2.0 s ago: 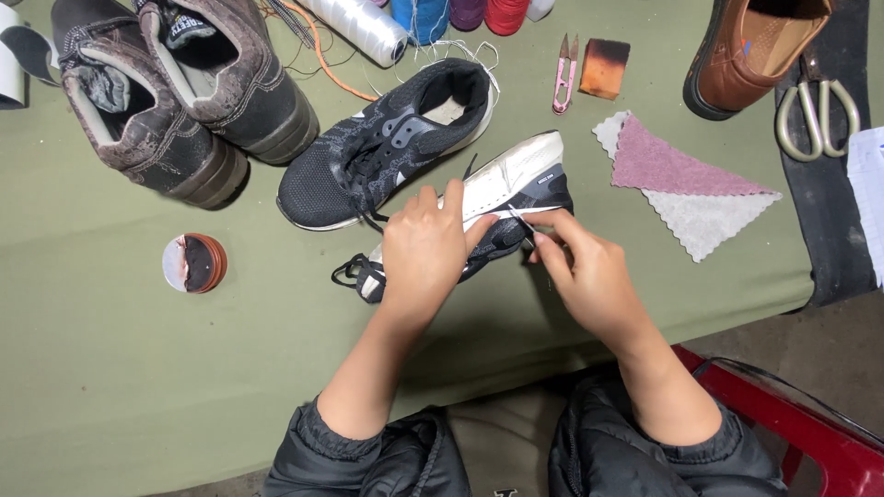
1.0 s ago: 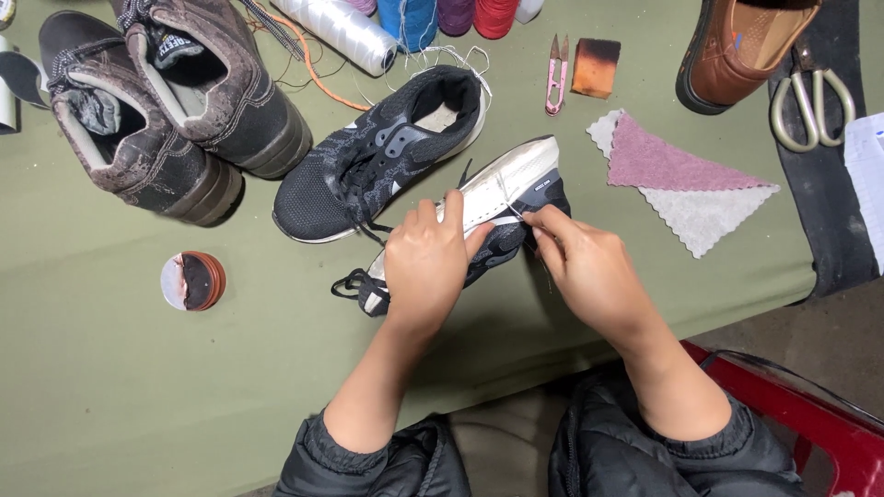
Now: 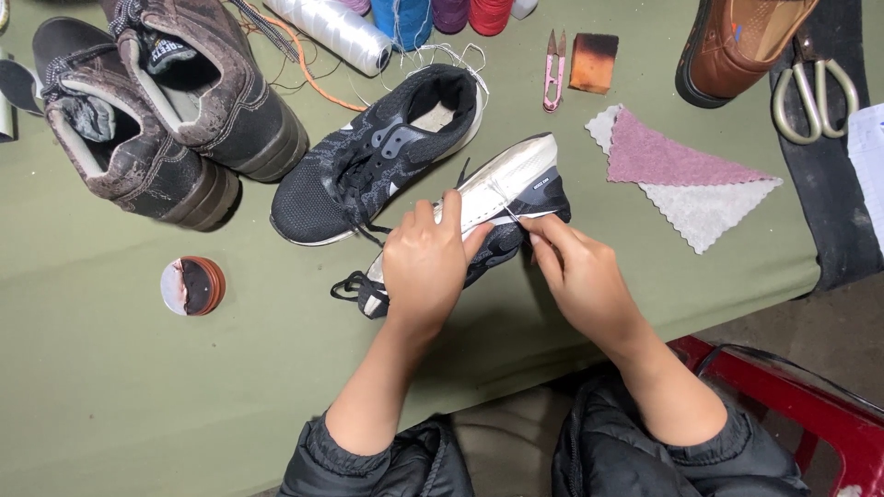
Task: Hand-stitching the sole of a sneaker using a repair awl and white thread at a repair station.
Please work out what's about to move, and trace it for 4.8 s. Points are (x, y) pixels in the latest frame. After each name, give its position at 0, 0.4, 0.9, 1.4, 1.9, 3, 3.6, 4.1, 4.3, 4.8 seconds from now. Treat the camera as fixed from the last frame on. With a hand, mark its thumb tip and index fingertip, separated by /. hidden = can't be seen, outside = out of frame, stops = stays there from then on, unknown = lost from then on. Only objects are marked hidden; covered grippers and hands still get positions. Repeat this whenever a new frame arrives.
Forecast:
wooden-handled repair awl: (536, 236) (654, 189) (534, 236) (533, 237) (533, 235) (533, 236) (531, 237) (531, 236) (528, 236) (655, 199)
white stitching thread: (510, 211) (530, 223) (515, 211) (514, 211) (515, 211) (515, 210) (513, 210) (514, 211) (514, 211) (535, 255)
right hand: (539, 236)/(520, 224) (644, 195)/(642, 187) (532, 235)/(519, 229) (540, 238)/(533, 244) (538, 237)/(531, 244) (535, 236)/(524, 237) (531, 232)/(518, 231) (535, 235)/(520, 236) (530, 232)/(516, 231) (649, 192)/(646, 191)

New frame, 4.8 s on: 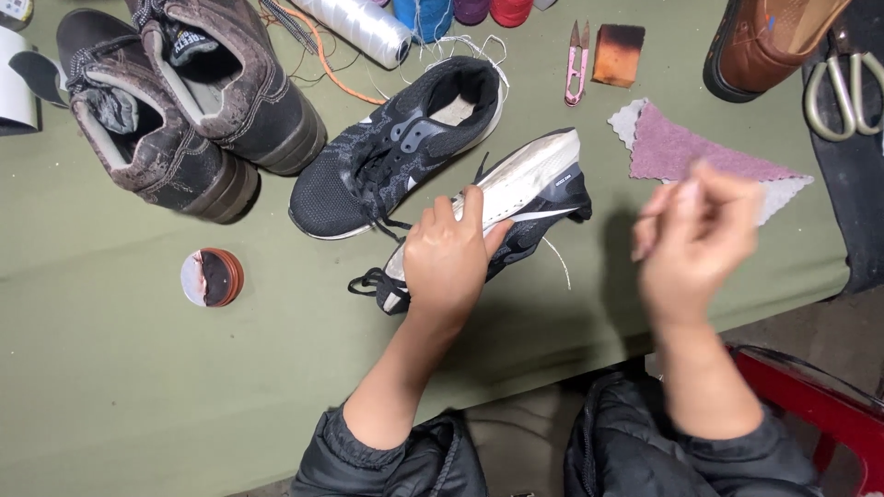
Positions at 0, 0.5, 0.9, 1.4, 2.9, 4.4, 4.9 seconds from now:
wooden-handled repair awl: (684, 200) (547, 240) (544, 241) (544, 241) (544, 241) (583, 241) (545, 256)
white stitching thread: (555, 255) (525, 220) (524, 222) (524, 221) (522, 220) (536, 219) (521, 235)
right hand: (677, 193)/(674, 191) (549, 237)/(536, 235) (545, 241)/(531, 238) (545, 240)/(532, 238) (537, 241)/(521, 231) (580, 221)/(569, 230) (549, 256)/(543, 254)

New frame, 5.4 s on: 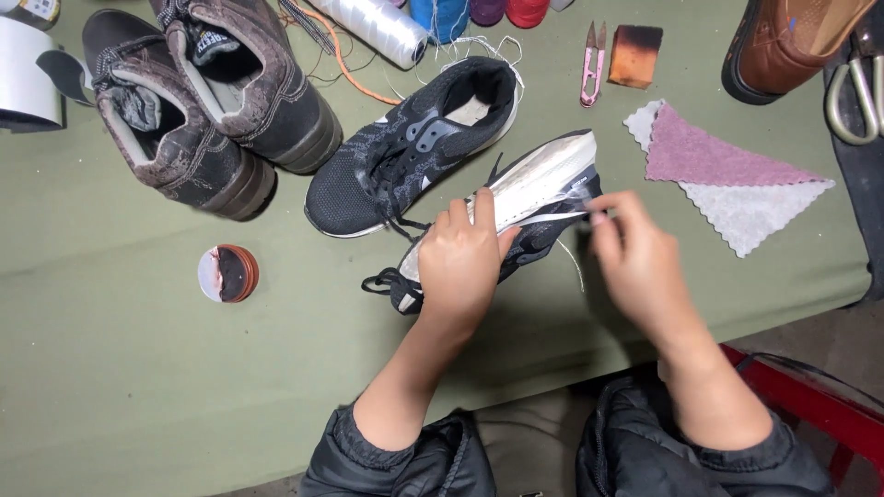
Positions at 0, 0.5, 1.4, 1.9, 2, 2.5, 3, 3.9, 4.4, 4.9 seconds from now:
wooden-handled repair awl: (602, 215) (550, 245) (544, 243) (544, 240) (535, 247) (536, 250) (593, 233) (716, 196) (540, 259) (542, 256)
white stitching thread: (566, 200) (553, 206) (552, 208) (550, 207) (550, 211) (518, 225) (569, 207) stops
left hand: (513, 229)/(478, 197) (513, 229)/(480, 197) (513, 227)/(480, 197) (512, 225)/(477, 196) (510, 224)/(475, 195) (512, 223)/(477, 193) (513, 225)/(478, 197) (501, 245)/(469, 204) (493, 239)/(469, 208) (496, 239)/(470, 206)
right hand: (601, 219)/(589, 207) (552, 243)/(529, 233) (542, 239)/(525, 231) (537, 235)/(522, 227) (535, 238)/(518, 231) (538, 236)/(521, 236) (712, 165)/(697, 170) (733, 183)/(715, 181) (541, 260)/(533, 275) (540, 255)/(535, 273)

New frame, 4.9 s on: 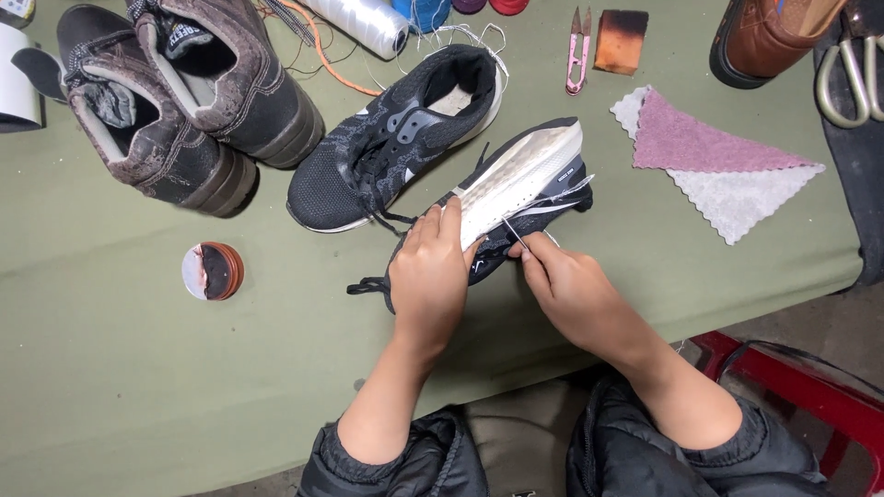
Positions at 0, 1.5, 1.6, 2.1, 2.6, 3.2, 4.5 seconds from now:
wooden-handled repair awl: (526, 248) (516, 243) (512, 241) (515, 247) (625, 245) (680, 186) (519, 249)
white stitching thread: (555, 197) (555, 197) (555, 197) (540, 217) stops
right hand: (524, 248)/(520, 266) (510, 240)/(506, 253) (509, 244)/(504, 257) (501, 247)/(492, 259) (610, 228)/(600, 227) (648, 169)/(650, 161) (524, 249)/(513, 264)

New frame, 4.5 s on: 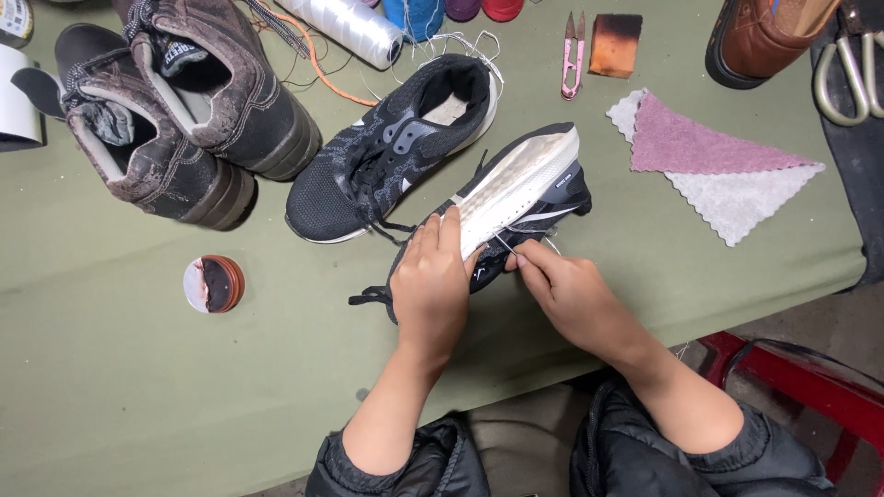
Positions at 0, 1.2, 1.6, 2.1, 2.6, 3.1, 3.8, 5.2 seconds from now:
black sneaker with white sole: (489, 218) (489, 219) (489, 218) (510, 220) (536, 220) (493, 225) stops
wooden-handled repair awl: (518, 257) (520, 258) (514, 249) (562, 238) (546, 287) (545, 272) (541, 280) (521, 280)
white stitching thread: (530, 232) (530, 232) (523, 233) (536, 230) (535, 255) (519, 258) (465, 317) (529, 259)
left hand: (482, 241)/(451, 211) (481, 240)/(451, 210) (481, 244)/(451, 212) (501, 247)/(473, 215) (518, 242)/(495, 209) (475, 257)/(453, 224) (474, 260)/(456, 226) (489, 259)/(457, 226)
right hand: (522, 256)/(512, 272) (522, 256)/(510, 269) (517, 253)/(507, 267) (565, 243)/(542, 250) (548, 286)/(548, 308) (545, 278)/(532, 294) (515, 278)/(512, 262) (523, 282)/(502, 272)

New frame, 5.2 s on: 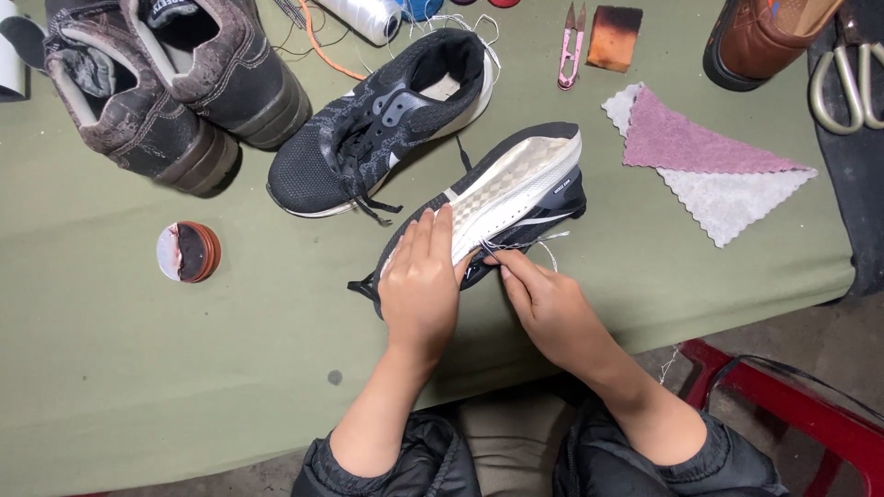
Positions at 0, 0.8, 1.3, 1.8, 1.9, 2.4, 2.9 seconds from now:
wooden-handled repair awl: (506, 268) (492, 277) (805, 272) (507, 256) (524, 271) (590, 233) (500, 271)
white stitching thread: (514, 246) (483, 256) (527, 263) (484, 251) (485, 254) (544, 222) (532, 240)
right hand: (507, 269)/(486, 259) (496, 273)/(472, 270) (866, 232)/(851, 210) (484, 266)/(490, 255) (488, 265)/(489, 269) (555, 227)/(554, 210) (501, 268)/(502, 290)

